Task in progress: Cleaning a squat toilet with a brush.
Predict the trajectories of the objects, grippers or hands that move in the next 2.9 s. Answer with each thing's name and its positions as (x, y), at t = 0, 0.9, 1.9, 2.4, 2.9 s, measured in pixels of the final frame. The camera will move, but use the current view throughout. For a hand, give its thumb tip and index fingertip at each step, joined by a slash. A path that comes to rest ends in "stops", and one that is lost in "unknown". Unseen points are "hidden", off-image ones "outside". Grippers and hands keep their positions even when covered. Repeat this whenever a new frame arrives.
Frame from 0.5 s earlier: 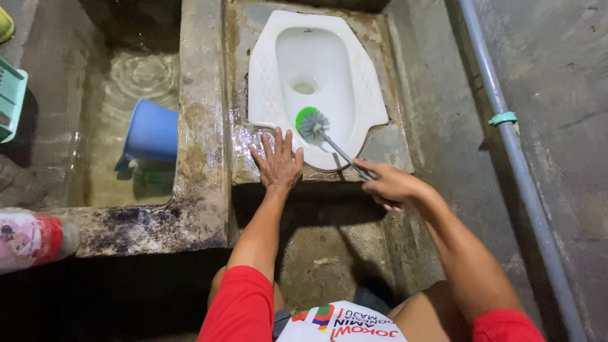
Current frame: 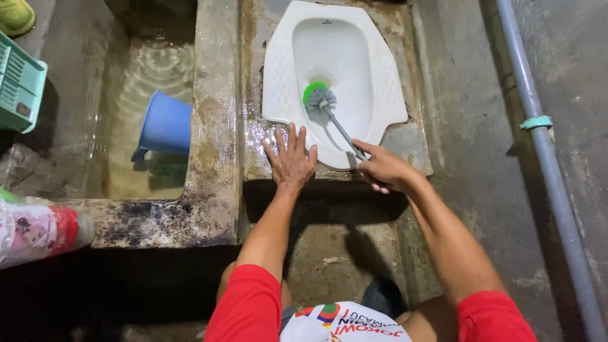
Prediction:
gray and green toilet brush: (332, 117) (335, 113) (342, 112) (354, 139) (344, 114)
right hand: (362, 170)/(353, 142) (357, 162)/(350, 136) (367, 159)/(358, 132) (392, 189)/(379, 160) (368, 165)/(361, 140)

